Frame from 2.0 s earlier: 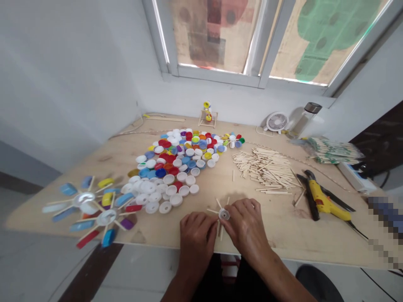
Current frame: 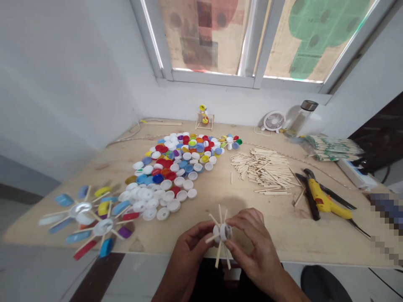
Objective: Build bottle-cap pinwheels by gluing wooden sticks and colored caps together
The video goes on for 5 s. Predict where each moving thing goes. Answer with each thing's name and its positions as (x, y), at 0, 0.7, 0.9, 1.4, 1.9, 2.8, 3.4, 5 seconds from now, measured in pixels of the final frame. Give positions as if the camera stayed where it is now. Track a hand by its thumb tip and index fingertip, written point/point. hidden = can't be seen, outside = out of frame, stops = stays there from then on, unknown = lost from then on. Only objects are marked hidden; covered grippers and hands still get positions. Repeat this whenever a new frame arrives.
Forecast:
white bottle-cap hub with wooden spokes: (222, 232) (225, 230) (225, 228) (234, 224) (229, 225) (218, 226) stops
left hand: (216, 235)/(217, 227) (225, 235)/(219, 237) (222, 230)/(215, 238) unknown
right hand: (229, 239)/(226, 227) (229, 239)/(223, 230) (229, 238)/(224, 228) (239, 230)/(234, 222) (233, 229)/(229, 226) (249, 220)/(243, 210) (231, 182)/(228, 181) (254, 170)/(252, 169)

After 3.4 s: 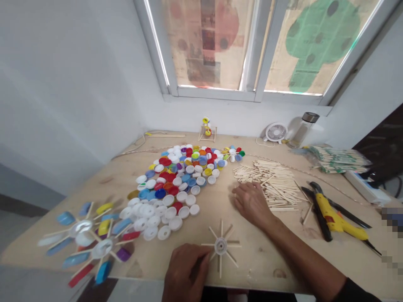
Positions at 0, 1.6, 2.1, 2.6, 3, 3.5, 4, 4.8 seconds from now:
thin wooden stick: hidden hidden hidden (262, 217) (237, 237) (232, 242) (241, 244) (242, 251)
thin wooden stick: hidden hidden hidden (264, 218) (239, 239) (233, 243) (241, 244) (243, 251)
right hand: (236, 197)/(233, 196) (259, 184)/(257, 183) (273, 186)/(272, 188) (272, 214)/(272, 213) (240, 239)/(237, 239) (240, 239)/(238, 240) (247, 241)/(245, 242) (254, 247)/(254, 249)

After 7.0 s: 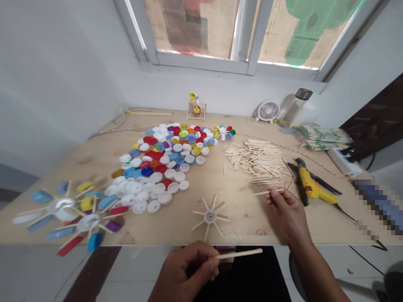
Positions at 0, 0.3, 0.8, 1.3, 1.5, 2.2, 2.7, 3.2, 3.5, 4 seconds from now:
thin wooden stick: (238, 254) (240, 254) (232, 253) (218, 275) (214, 279) (212, 247) (218, 214) (219, 215) (219, 215) (229, 222)
thin wooden stick: (268, 192) (266, 182) hidden hidden hidden hidden hidden hidden hidden hidden
left hand: (220, 259)/(218, 274) (220, 259)/(222, 270) (221, 257)/(226, 260) (199, 276)/(209, 283) (194, 283)/(207, 288) (177, 273)/(173, 290) (179, 276)/(186, 281) (184, 273)/(192, 273) (182, 267)/(190, 264) (201, 231)/(206, 215)
right hand: (273, 189)/(270, 190) (276, 192)/(280, 181) (238, 258)/(240, 274) (224, 275)/(235, 284) (221, 280)/(231, 289) (219, 253)/(219, 259) (227, 214)/(232, 223) (223, 221)/(223, 228) (227, 215)/(230, 221) (226, 224)/(228, 236)

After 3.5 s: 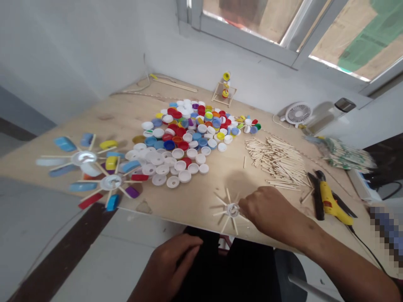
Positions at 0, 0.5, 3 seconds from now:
white bottle-cap hub with wooden spokes: (232, 210) (236, 215) (224, 243)
thin wooden stick: (238, 208) (253, 219) (280, 235)
left hand: (197, 248)/(204, 248) (228, 221)/(231, 205) (236, 265)/(223, 238)
right hand: (246, 210)/(249, 217) (252, 219)/(248, 231) (285, 240)/(275, 247)

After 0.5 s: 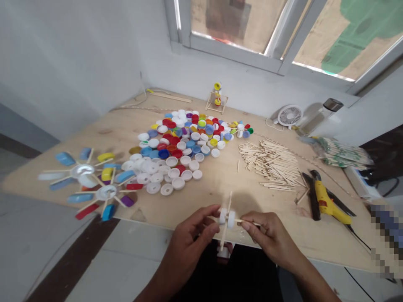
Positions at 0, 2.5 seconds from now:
white bottle-cap hub with wooden spokes: (227, 219) (214, 247)
thin wooden stick: (243, 221) (273, 238)
left hand: (217, 224)/(221, 209) (222, 267)/(213, 243)
right hand: (241, 222)/(239, 235) (277, 242)/(269, 250)

